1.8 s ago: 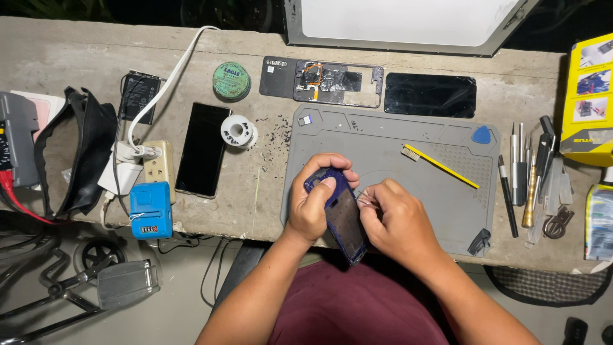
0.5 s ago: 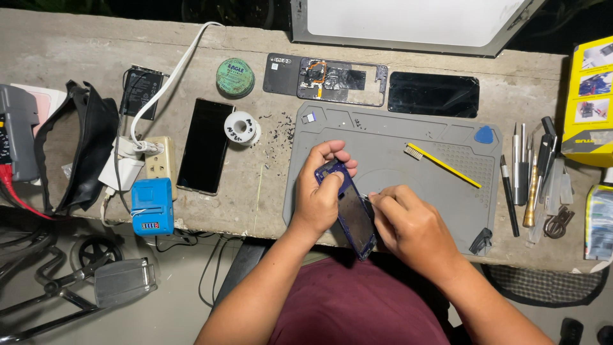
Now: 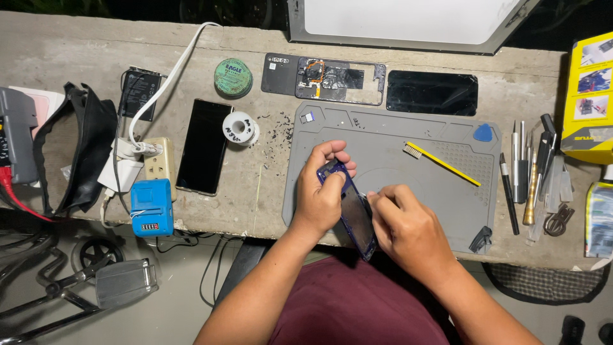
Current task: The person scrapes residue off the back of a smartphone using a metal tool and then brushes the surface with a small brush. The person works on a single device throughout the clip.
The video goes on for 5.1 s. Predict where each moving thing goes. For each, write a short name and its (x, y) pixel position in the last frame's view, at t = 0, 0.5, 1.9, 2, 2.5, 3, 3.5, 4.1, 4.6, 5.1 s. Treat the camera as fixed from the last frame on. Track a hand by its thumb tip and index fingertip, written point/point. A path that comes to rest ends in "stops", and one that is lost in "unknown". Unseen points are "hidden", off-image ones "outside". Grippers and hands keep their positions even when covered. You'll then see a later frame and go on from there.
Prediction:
right hand: (377, 205)/(376, 212) (372, 208)/(377, 211) (377, 209)/(372, 212) (378, 207)/(373, 210) (376, 209)/(372, 211) (374, 211)/(377, 211) (375, 213)/(373, 207) (374, 202)/(369, 206) (374, 201)/(368, 205) (370, 197)/(366, 200)

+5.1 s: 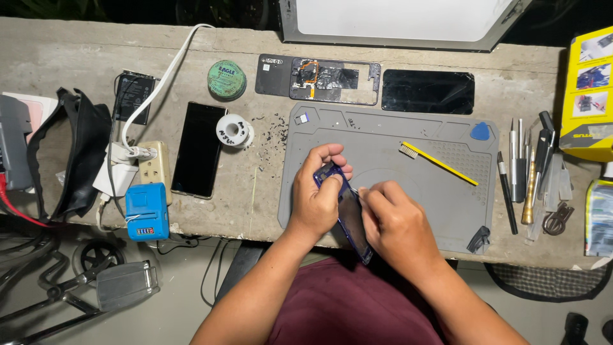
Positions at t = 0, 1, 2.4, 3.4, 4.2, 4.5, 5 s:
blue smartphone frame: (348, 213) (347, 213) (335, 197) stops
metal tweezers: (356, 192) (354, 185) (381, 180) hidden hidden hidden (405, 204)
yellow toothbrush: (439, 164) (439, 164) (439, 164) (386, 185) (369, 183) (367, 189) (391, 228)
right hand: (366, 198)/(361, 201) (362, 190)/(361, 195) (384, 180)/(381, 170) (393, 180)/(388, 178) (379, 186)/(379, 187) (379, 191)/(379, 195) (407, 237)/(403, 240)

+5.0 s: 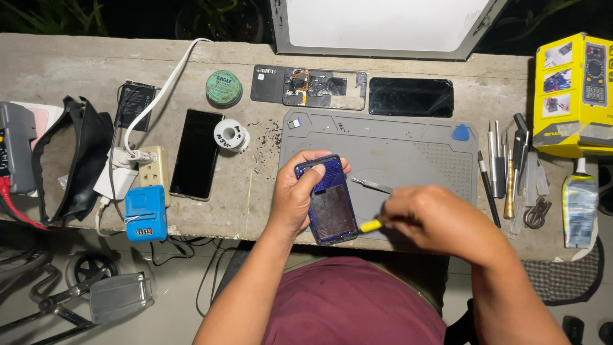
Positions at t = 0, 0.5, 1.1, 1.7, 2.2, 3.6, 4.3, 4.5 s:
blue smartphone frame: (328, 199) (327, 200) (316, 201) (287, 197) (278, 195) (264, 195) (255, 193) (256, 195)
yellow toothbrush: (380, 223) (366, 232) (424, 240) (375, 231) (360, 214) (354, 212) (346, 209) (329, 219)
left hand: (327, 169)/(333, 155) (325, 168)/(331, 155) (311, 170)/(317, 158) (281, 167)/(287, 154) (273, 165)/(281, 149) (259, 167)/(268, 150) (246, 164)/(252, 151) (249, 165)/(256, 153)
right hand: (396, 232)/(391, 234) (383, 227)/(375, 229) (424, 254)/(422, 243) (370, 245)/(367, 237) (371, 220)/(368, 218) (374, 215)/(370, 208) (345, 227)/(338, 222) (353, 221)/(349, 213)

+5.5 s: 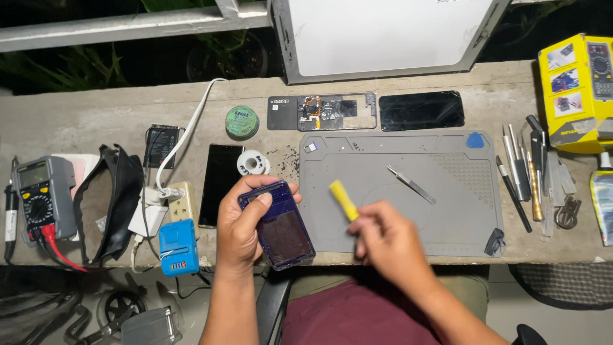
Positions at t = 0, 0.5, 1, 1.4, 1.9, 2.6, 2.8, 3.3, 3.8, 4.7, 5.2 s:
blue smartphone frame: (278, 225) (272, 226) (272, 225) (274, 221) (275, 224) (268, 229) (268, 228) (263, 235) (274, 242) (265, 243) (288, 240)
yellow toothbrush: (351, 213) (318, 219) (341, 188) (325, 235) (379, 242) (344, 235) (334, 228) (354, 240) (412, 254) (320, 238) (354, 223)
left hand: (272, 196)/(279, 184) (263, 200)/(270, 184) (262, 199)/(269, 183) (265, 194)/(271, 182) (266, 196)/(273, 184) (259, 201)/(266, 188) (257, 201)/(264, 187) (251, 207)/(257, 193) (264, 214)/(271, 201) (259, 213)/(267, 200) (292, 210)/(292, 195)
right hand: (353, 229)/(347, 227) (334, 220)/(328, 214) (349, 195)/(346, 188) (341, 237)/(336, 235) (365, 263)/(362, 256) (344, 245)/(339, 242) (335, 237)/(327, 237) (355, 261)/(344, 260) (412, 268)/(411, 259) (330, 247)/(322, 245) (357, 243)/(353, 220)

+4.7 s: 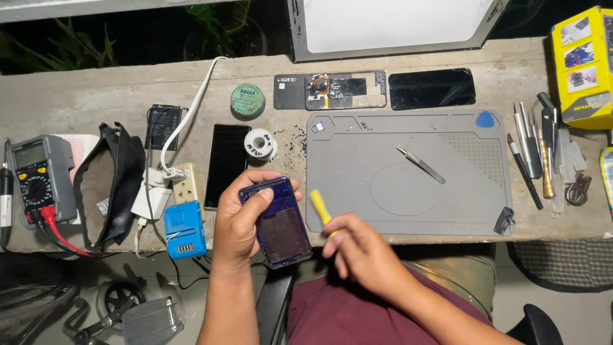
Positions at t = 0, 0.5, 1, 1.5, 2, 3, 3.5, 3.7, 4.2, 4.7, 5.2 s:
blue smartphone frame: (277, 222) (299, 221) (343, 231) (341, 231) (341, 227) (349, 235) (371, 246) (370, 241) (386, 247) stops
metal tweezers: (422, 165) (422, 165) (422, 165) (422, 165) (422, 165) (413, 161) (413, 157) (422, 172) (402, 207) stops
yellow toothbrush: (328, 221) (362, 206) (365, 212) (374, 194) (388, 181) (406, 182) stops
left hand: (270, 192)/(277, 180) (303, 190)/(302, 175) (343, 213)/(347, 176) (345, 216)/(352, 186) (342, 215)/(352, 188) (351, 213)/(360, 185) (375, 223)/(391, 187) (374, 217)/(384, 183) (394, 210)/(403, 200) stops
right hand: (341, 229)/(332, 227) (369, 223)/(363, 200) (381, 210)/(373, 206) (386, 197)/(379, 196) (401, 178)/(399, 178) (417, 159)/(419, 157) (421, 155)/(425, 156) (434, 168)/(437, 163) (421, 209)/(419, 195) stops

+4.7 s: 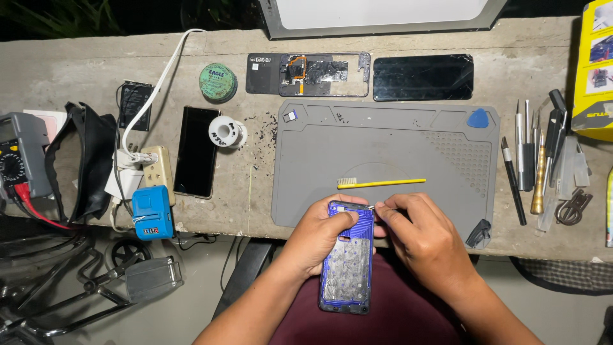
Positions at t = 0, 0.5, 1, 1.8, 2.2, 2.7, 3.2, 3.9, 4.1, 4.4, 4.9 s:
right hand: (386, 215)/(384, 206) (386, 217)/(382, 205) (386, 215)/(382, 205) (373, 211)/(376, 205) (382, 206)/(376, 204) (383, 206)/(377, 206) (380, 209)/(382, 212) (378, 210)/(380, 210) stops

